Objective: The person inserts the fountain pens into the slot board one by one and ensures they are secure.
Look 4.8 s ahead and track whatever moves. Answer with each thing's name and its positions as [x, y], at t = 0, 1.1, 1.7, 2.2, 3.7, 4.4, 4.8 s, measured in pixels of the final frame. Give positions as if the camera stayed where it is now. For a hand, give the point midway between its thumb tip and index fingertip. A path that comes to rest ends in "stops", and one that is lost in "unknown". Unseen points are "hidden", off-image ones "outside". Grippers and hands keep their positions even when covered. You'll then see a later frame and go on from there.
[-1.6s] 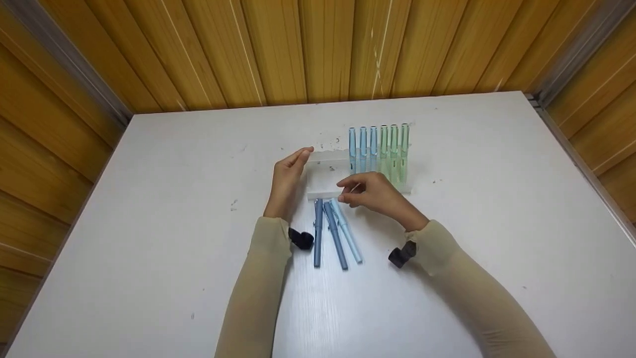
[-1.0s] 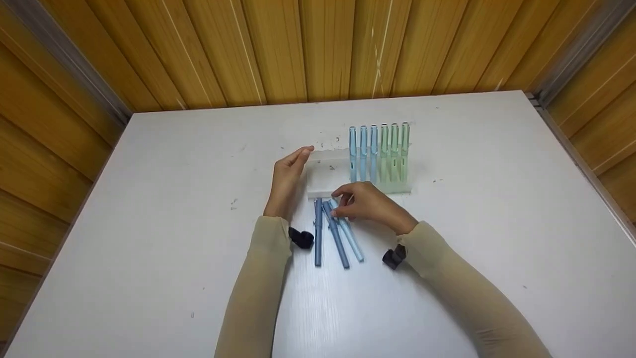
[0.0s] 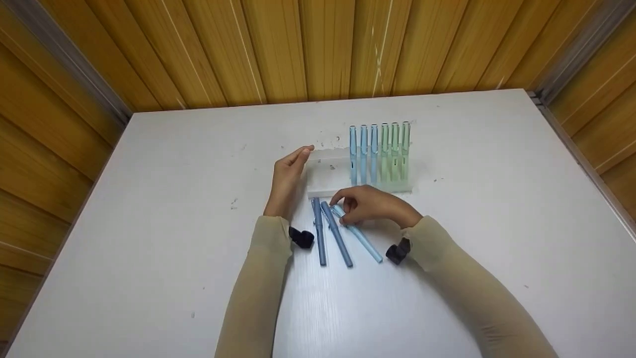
light blue fountain pen: [359, 234] [359, 228] [357, 215] [353, 191] [347, 158] stops
right hand: [342, 219] [347, 207] [349, 191] [351, 167] [355, 140] [351, 145] [351, 145]

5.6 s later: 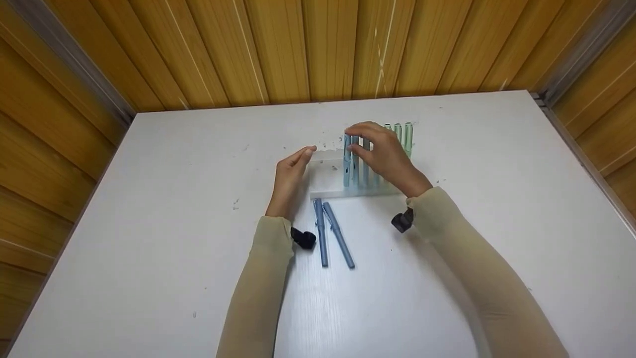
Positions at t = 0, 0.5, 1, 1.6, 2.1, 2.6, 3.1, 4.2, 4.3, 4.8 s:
right hand: [351, 144] [350, 141] [348, 139] [350, 139] [353, 143] [343, 174] [333, 202] [325, 213] [325, 215] [328, 218]

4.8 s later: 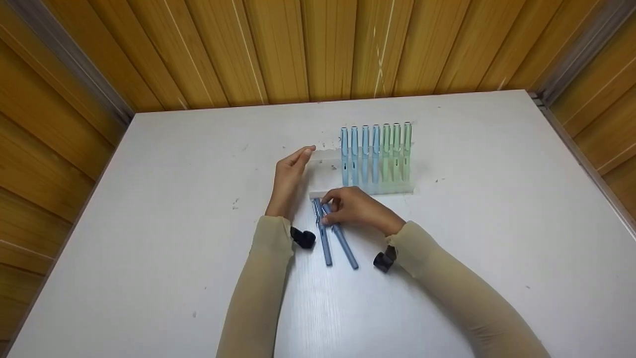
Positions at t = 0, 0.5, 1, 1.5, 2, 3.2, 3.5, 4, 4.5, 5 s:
dark blue fountain pen: [341, 237] [343, 238] [346, 234] [346, 219] [345, 204] [340, 160] stops
right hand: [327, 217] [330, 218] [333, 213] [335, 196] [338, 180] [345, 138] [344, 138] [341, 141] stops

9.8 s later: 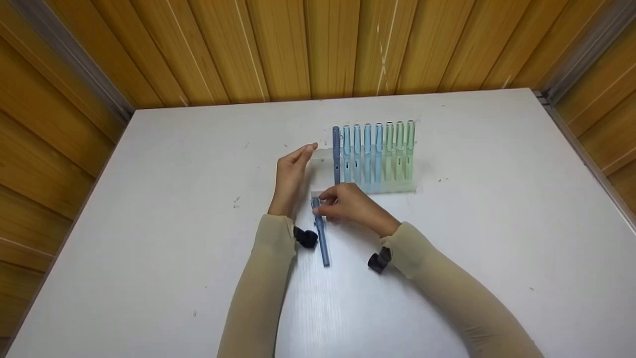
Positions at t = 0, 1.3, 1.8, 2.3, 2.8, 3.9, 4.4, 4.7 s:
dark blue fountain pen: [321, 232] [334, 236] [335, 234] [338, 229] [336, 214] [332, 175] [331, 164] [330, 161]
right hand: [321, 211] [323, 218] [325, 215] [327, 208] [329, 191] [335, 151] [336, 143] [337, 140]

